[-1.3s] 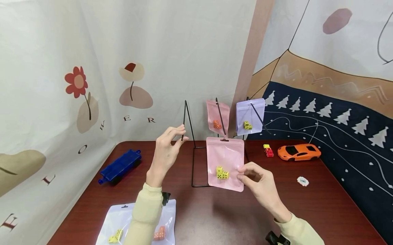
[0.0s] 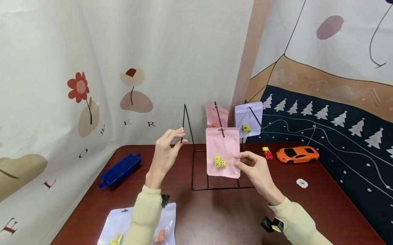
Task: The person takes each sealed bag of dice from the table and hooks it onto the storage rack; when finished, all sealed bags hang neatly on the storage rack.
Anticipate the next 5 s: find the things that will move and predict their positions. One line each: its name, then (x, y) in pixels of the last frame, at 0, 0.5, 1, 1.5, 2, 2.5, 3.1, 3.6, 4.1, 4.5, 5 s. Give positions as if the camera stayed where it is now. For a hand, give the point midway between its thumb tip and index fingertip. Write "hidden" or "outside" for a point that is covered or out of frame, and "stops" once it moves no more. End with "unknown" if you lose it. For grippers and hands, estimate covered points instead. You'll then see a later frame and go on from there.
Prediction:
pink bag with yellow dice: (223, 152) (222, 146) (221, 140) (219, 134) (219, 131) (217, 127) (217, 125) stops
right hand: (229, 160) (227, 153) (227, 145) (225, 140) (224, 135) (221, 132) (221, 131) (225, 132) (237, 134) (258, 131) (257, 132)

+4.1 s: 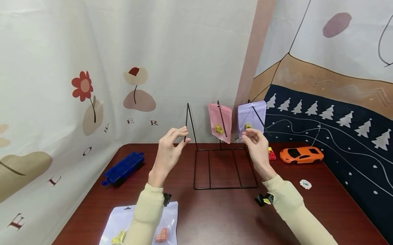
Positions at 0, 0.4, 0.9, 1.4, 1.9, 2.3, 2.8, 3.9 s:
left hand: (185, 138) (184, 137) (184, 137) (183, 137) (181, 136) (177, 139) (156, 155) (119, 196)
right hand: (239, 134) (260, 132) (259, 133) (260, 136) stops

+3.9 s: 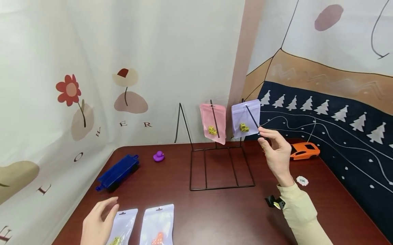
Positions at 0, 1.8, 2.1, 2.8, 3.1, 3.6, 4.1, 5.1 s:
lavender bag with yellow dice: (121, 230) hidden hidden (126, 222) (127, 216) (140, 192) (161, 172) (172, 158)

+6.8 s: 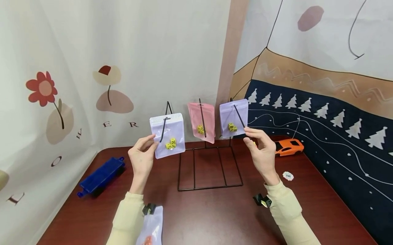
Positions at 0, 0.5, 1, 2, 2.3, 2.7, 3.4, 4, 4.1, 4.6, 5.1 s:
lavender bag with yellow dice: (168, 135) (168, 131) (169, 128) (169, 124) stops
lavender bag with orange dice: (152, 229) (152, 229) (152, 229) (152, 229) (152, 229) (152, 229) (148, 231) (155, 229) (156, 226) (160, 181) (162, 161)
left hand: (150, 139) (151, 135) (153, 132) (153, 128) (149, 129) (137, 159) (133, 235) (135, 230) (136, 226) (142, 187) (142, 170)

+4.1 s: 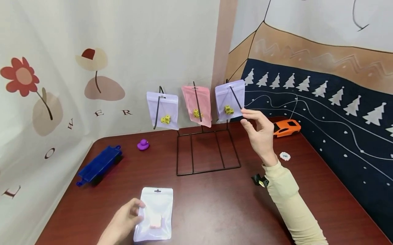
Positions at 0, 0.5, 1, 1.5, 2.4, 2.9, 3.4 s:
lavender bag with orange dice: (155, 214) (156, 172) (155, 152) (156, 144) (158, 126) (158, 118) hidden
left hand: (136, 214) (138, 177) (137, 160) (138, 150) (143, 130) (143, 121) unknown

